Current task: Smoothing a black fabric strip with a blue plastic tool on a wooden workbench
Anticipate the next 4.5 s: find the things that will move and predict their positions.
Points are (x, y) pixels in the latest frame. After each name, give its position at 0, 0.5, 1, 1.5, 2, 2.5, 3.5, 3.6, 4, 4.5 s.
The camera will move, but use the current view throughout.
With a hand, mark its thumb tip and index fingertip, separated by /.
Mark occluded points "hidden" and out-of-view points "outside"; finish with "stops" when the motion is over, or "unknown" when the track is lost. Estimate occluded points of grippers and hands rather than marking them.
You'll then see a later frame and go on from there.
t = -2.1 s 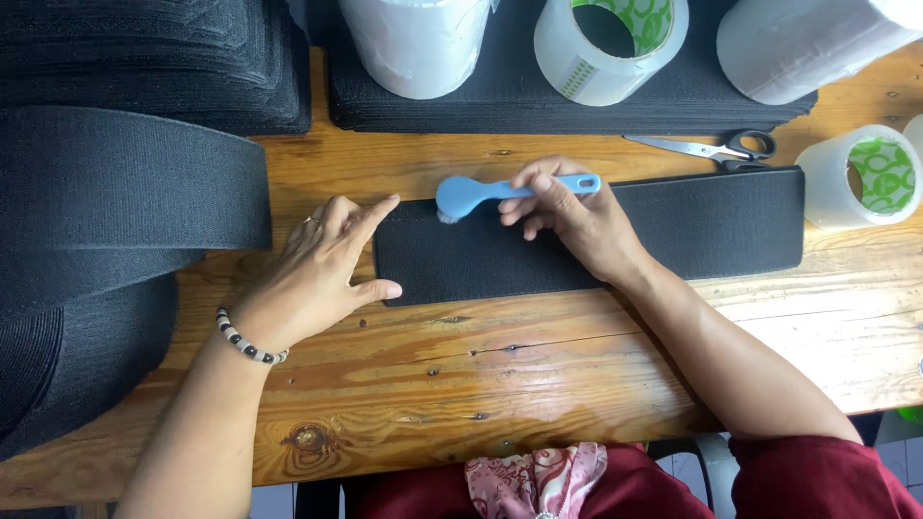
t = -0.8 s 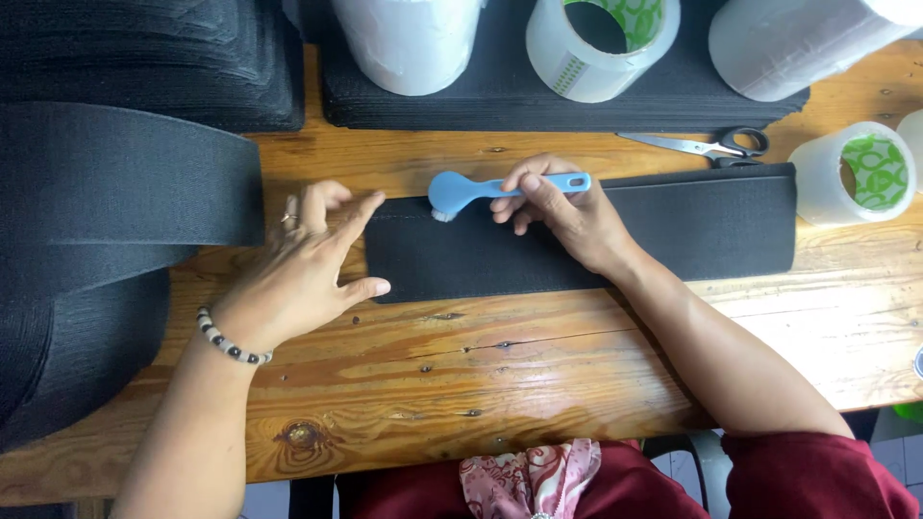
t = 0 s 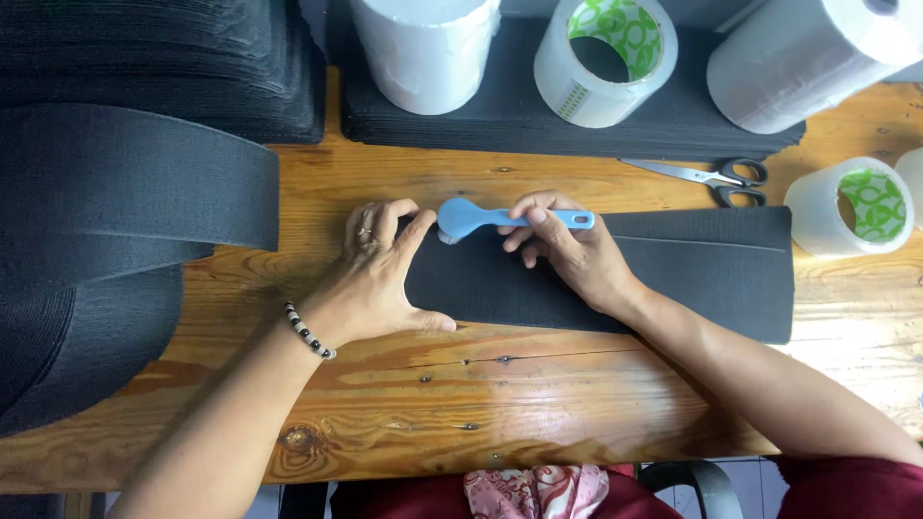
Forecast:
blue plastic brush: (505, 218) (590, 220) (680, 259) (680, 259) (653, 263) (497, 233) (530, 209) (528, 235) (529, 212) (490, 235)
thin stack of black fabric strips: (591, 272) (586, 276) (582, 279) (574, 274) (561, 284) (556, 277) stops
left hand: (458, 329)/(433, 217) (452, 332)/(435, 219) (443, 331)/(426, 223) (426, 333)/(416, 221) (423, 335)/(419, 224) (431, 340)/(418, 228) (440, 335)/(427, 222) stops
right hand: (534, 209)/(512, 213) (612, 184)/(583, 221) (582, 351)/(556, 232) (578, 328)/(557, 235) (603, 277)/(579, 230) (537, 226)/(510, 226) (573, 194)/(548, 202) (568, 206)/(545, 230) (572, 194)/(544, 205) (532, 222)/(506, 229)

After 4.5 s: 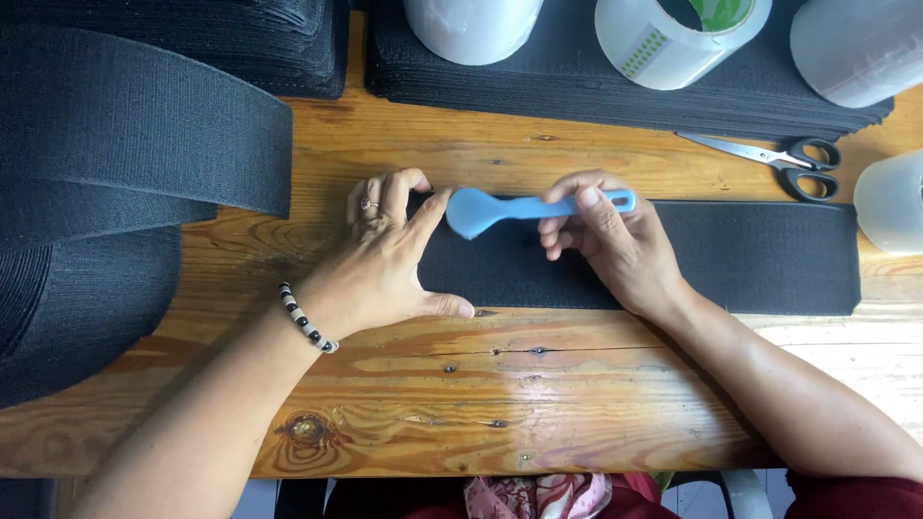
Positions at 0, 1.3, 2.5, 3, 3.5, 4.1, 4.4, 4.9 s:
blue plastic brush: (532, 208) (478, 275) (540, 250) (498, 269) (509, 258) (554, 194) (523, 201) (513, 211)
left hand: (473, 324)/(454, 199) (418, 319)/(434, 189) (415, 316)/(436, 194) (417, 320)/(436, 191) (415, 318)/(436, 193) (416, 317)/(437, 191) (414, 318)/(433, 195) (415, 317)/(428, 197)
right hand: (586, 194)/(551, 202) (519, 272)/(484, 271) (584, 214)/(550, 240) (544, 250)/(505, 262) (553, 238)/(518, 250) (606, 166)/(570, 182) (571, 189)/(534, 189) (563, 206)/(525, 206)

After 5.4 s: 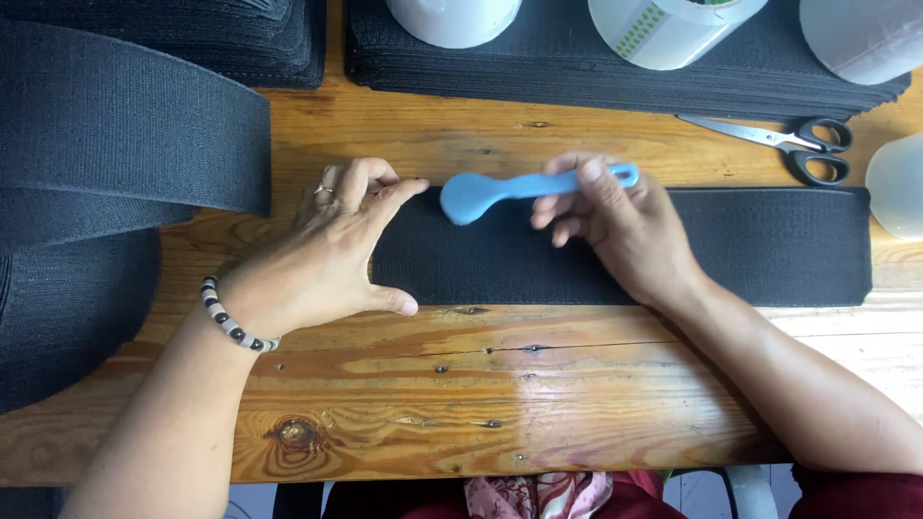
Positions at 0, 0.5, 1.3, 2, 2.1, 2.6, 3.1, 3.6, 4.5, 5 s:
blue plastic brush: (531, 185) (502, 216) (534, 188) (541, 195) (550, 213) (551, 254) (543, 206) (540, 201) (552, 183) (550, 176)
right hand: (586, 166)/(547, 174) (552, 205)/(512, 206) (593, 163)/(551, 175) (597, 157)/(560, 182) (600, 162)/(567, 199) (582, 196)/(559, 239) (599, 173)/(565, 196) (600, 172)/(560, 190) (613, 164)/(573, 173) (614, 162)/(573, 167)

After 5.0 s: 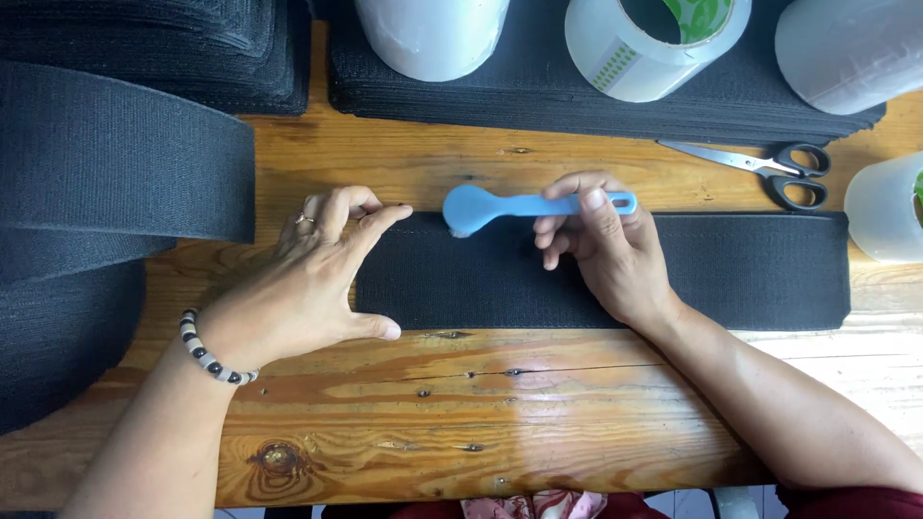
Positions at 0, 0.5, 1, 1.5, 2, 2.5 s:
blue plastic brush: (531, 206) (525, 216) (549, 208) (527, 213) (521, 296) (526, 311)
left hand: (389, 339)/(405, 213) (388, 338)/(404, 213) (387, 338)/(401, 214) (424, 342)/(423, 197) (432, 335)/(426, 210) (432, 330)/(423, 209)
right hand: (591, 194)/(553, 197) (580, 202)/(543, 206) (604, 180)/(565, 197) (577, 201)/(543, 204) (548, 252)/(523, 285) (545, 264)/(530, 306)

